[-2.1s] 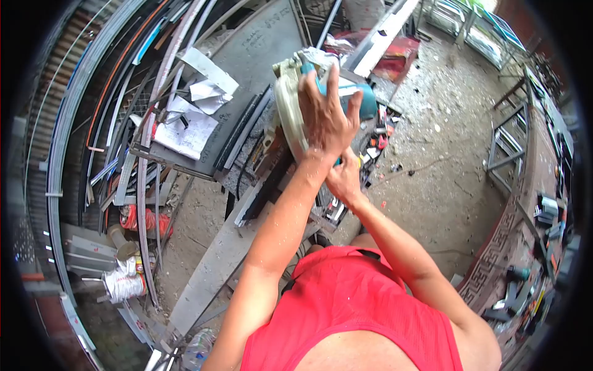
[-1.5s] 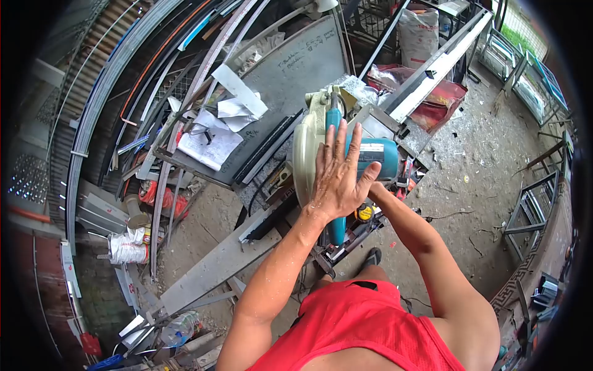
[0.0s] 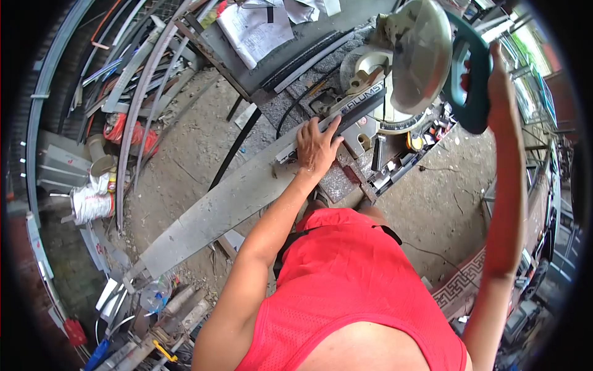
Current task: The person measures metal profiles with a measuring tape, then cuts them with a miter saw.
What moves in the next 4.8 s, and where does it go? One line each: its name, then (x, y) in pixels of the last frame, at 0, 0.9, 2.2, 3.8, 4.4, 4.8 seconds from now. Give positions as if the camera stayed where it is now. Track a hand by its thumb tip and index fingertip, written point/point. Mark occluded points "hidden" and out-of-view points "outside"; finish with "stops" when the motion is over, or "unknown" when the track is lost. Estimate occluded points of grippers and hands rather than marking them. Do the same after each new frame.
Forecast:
black aluminum profile with printed white film: (337, 122) (344, 116) hidden (341, 114) (344, 111) (331, 161)
teal and beige miter saw: (435, 63) (433, 65) (429, 73) (427, 70) (419, 80) (435, 49)
right hand: (490, 45)/(466, 60) (489, 50)/(466, 60) (485, 73)/(457, 80) (485, 70)/(458, 79) (467, 109)/(442, 105) (502, 29)/(497, 23)

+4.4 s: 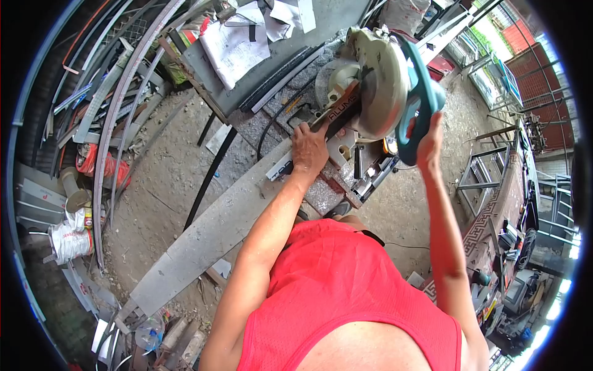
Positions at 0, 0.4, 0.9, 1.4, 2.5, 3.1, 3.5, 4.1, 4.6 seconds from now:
black aluminum profile with printed white film: (325, 125) (316, 174) (345, 204) (355, 218) (321, 161) (324, 168) (323, 168) (349, 167) (347, 157)
teal and beige miter saw: (395, 88) (408, 59) (412, 38) stops
yellow and black tape measure: (391, 146) (391, 146) (397, 152) (383, 225) (379, 212) (378, 215) (377, 218) (378, 206) (381, 211)
left hand: (323, 140)/(326, 117) (308, 188)/(313, 180) (354, 212)/(350, 205) (373, 227)/(365, 222) (338, 166)/(339, 166) (340, 167)/(345, 175) (340, 168)/(344, 172) (369, 189)/(354, 172) (368, 186)/(353, 171)
right hand: (443, 110)/(418, 109) (473, 36)/(467, 30) (389, 160)/(393, 143) (381, 240)/(380, 207) (368, 191)/(362, 204) (366, 195)/(360, 206) (366, 197)/(359, 207) (371, 192)/(365, 199) (375, 196)/(368, 204)

